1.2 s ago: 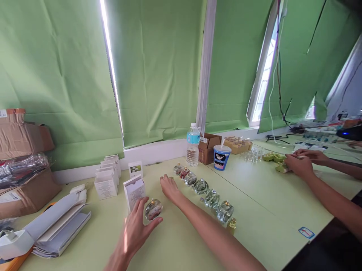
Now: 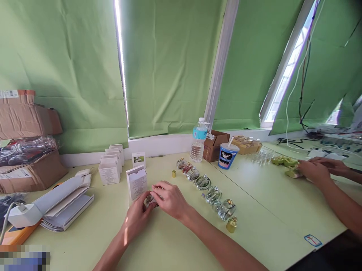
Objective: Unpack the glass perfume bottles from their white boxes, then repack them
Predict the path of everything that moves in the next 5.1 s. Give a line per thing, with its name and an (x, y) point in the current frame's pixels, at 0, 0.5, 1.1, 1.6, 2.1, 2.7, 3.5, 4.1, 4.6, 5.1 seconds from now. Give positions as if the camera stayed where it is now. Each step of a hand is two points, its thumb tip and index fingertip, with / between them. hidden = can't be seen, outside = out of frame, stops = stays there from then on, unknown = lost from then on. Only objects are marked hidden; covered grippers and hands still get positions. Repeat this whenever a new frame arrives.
white perfume box with red picture: (137, 183) (137, 183) (137, 183) (137, 183) (137, 183) (139, 182) (156, 199) stops
pinkish glass perfume bottle: (150, 201) (152, 201) (155, 199) (155, 200) (152, 201) (155, 200) (158, 181) (159, 190) hidden hidden
gold bottle cap: (174, 173) (174, 173) (166, 176) (160, 179) (152, 192) (154, 190) (167, 173) (161, 183) hidden hidden
left hand: (154, 202)/(155, 197) (155, 202)/(155, 195) (156, 203)/(153, 195) (155, 202)/(154, 195) (154, 202)/(155, 194) (138, 183)/(136, 172) (152, 197)/(150, 196) (153, 197)/(152, 186) stops
right hand: (154, 193)/(150, 191) (155, 192)/(152, 190) (175, 177)/(172, 175) (163, 178)/(161, 174) (153, 192)/(151, 192) (152, 205)/(157, 199) (162, 183)/(162, 178) (160, 190)/(159, 189) (159, 184)/(158, 194) (159, 185)/(156, 186)

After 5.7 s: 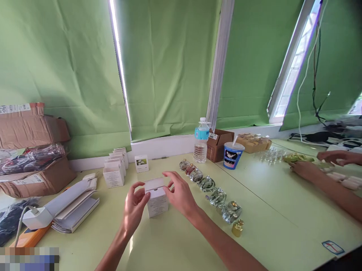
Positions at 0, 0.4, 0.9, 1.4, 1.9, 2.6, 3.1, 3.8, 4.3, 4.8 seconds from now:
white perfume box with red picture: (157, 200) (157, 202) (156, 203) (160, 209) (157, 185) (156, 161) stops
white perfume box with yellow picture: (114, 178) (114, 178) (114, 178) (114, 178) (114, 178) (114, 178) (115, 178) (155, 191) (155, 194) (155, 195)
white cardboard insert: hidden hidden hidden hidden hidden hidden hidden (72, 209) (72, 209) (90, 204)
left hand: (149, 191)/(147, 183) (148, 195)/(152, 188) (148, 195)/(152, 191) (138, 192)/(148, 191) (146, 194)/(148, 197) (146, 194)/(149, 200) (134, 202)/(134, 206) (103, 204)/(97, 205) (95, 210)/(86, 207) (95, 211)/(92, 206)
right hand: (166, 187)/(161, 174) (160, 194)/(154, 189) (160, 191)/(155, 190) (153, 201)/(154, 189) (164, 183)/(156, 179) (141, 161)/(139, 157) (124, 178)/(125, 177) (164, 193)/(160, 190) stops

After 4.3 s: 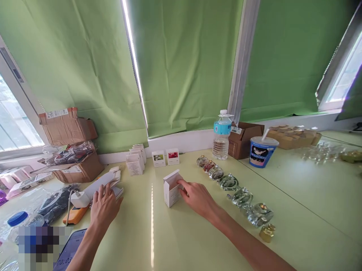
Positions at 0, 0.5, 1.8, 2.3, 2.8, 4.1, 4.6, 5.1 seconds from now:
white perfume box with yellow picture: (173, 189) (172, 190) (174, 176) (177, 199) (190, 211) (187, 212) (182, 204) (166, 186)
white cardboard insert: (115, 192) (117, 193) (200, 209) (197, 176) (195, 177) (184, 190) (175, 190) hidden
left hand: (120, 198)/(113, 195) (121, 199)/(118, 194) (173, 239)/(179, 220) (176, 189)/(177, 182) (182, 205)/(178, 206) (178, 205)/(176, 195) (175, 202)/(165, 182) (166, 196)/(164, 189)
right hand: (182, 188)/(178, 185) (183, 189)/(179, 187) (175, 204)/(175, 205) (197, 173)/(195, 174) (195, 175)/(193, 174) (188, 189)/(185, 173) (188, 193)/(183, 184) (273, 178)/(267, 172)

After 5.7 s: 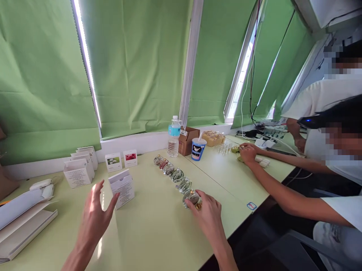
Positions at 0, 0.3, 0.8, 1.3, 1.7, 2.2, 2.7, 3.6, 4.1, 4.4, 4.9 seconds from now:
greenish glass perfume bottle: (192, 199) (168, 211) (150, 219) (148, 221) (147, 221) (146, 222) (147, 221) (148, 221) (148, 220) (151, 219) (148, 221)
gold bottle cap: (198, 207) (198, 207) (198, 207) (198, 207) (198, 207) (198, 207) (198, 207) (198, 207) (198, 207) (199, 208) (152, 207)
left hand: (118, 195)/(105, 182) (152, 230)/(147, 205) (150, 226)/(151, 219) (148, 227)/(152, 219) (146, 228)/(152, 218) (146, 227)/(152, 214) (146, 228)/(152, 216) (145, 229)/(153, 216) (148, 227)/(152, 221) (148, 227)/(151, 217) (146, 228)/(151, 218)
right hand: (188, 200)/(194, 193) (163, 217)/(171, 205) (203, 201)/(201, 200) (154, 210)/(150, 210) (152, 209)/(146, 214) (152, 213)/(144, 216) (152, 211)/(147, 213) (148, 212)/(152, 216) (157, 214)/(156, 213) (196, 207)/(195, 200) (152, 210)/(146, 209)

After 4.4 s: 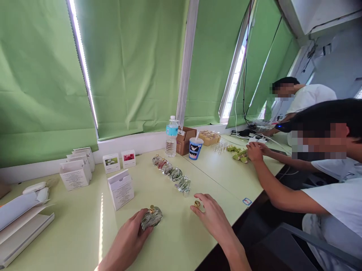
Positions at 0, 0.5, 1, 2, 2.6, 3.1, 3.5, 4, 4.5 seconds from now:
white perfume box with yellow picture: (122, 190) (122, 190) (122, 190) (127, 196) (127, 198) (127, 196) (125, 196) (125, 197) (128, 195)
greenish glass perfume bottle: (152, 218) (149, 220) (150, 220) (124, 178) (126, 185) (128, 186) hidden hidden hidden
gold bottle cap: (198, 205) (152, 205) (152, 206) (134, 168) (126, 177) (132, 179) hidden hidden hidden
left hand: (149, 226)/(151, 216) (147, 227)/(152, 217) (147, 230)/(153, 219) (120, 196)/(123, 193) (121, 196)/(119, 190) (121, 195)/(122, 187) (123, 196)/(123, 187) (122, 196)/(120, 183) (121, 193)/(122, 186)
right hand: (195, 204)/(194, 198) (153, 208)/(147, 207) (155, 214)/(152, 196) (128, 180)/(129, 176) (128, 187)/(130, 185) (126, 182)/(126, 178) (126, 185)/(125, 191) (128, 190)/(126, 194) (135, 185)/(130, 176)

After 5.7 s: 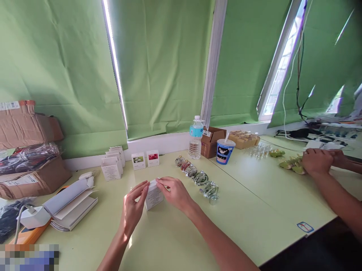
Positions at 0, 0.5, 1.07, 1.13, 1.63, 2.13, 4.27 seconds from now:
white perfume box with yellow picture: (153, 195) (153, 195) (154, 201) (154, 200) (137, 170) (135, 165) (135, 164)
white perfume box: (111, 172) (111, 172) (111, 172) (111, 172) (111, 172) (111, 172) (150, 185)
left hand: (147, 191)/(150, 184) (148, 192)/(151, 187) (140, 191)/(143, 187) (139, 190)/(141, 189) (136, 190)/(138, 196) unknown
right hand: (160, 185)/(154, 180) (159, 185)/(154, 180) (153, 198)/(151, 186) (158, 198)/(153, 189) (141, 170)/(137, 164) (138, 162)/(134, 155) (83, 211)/(80, 209)

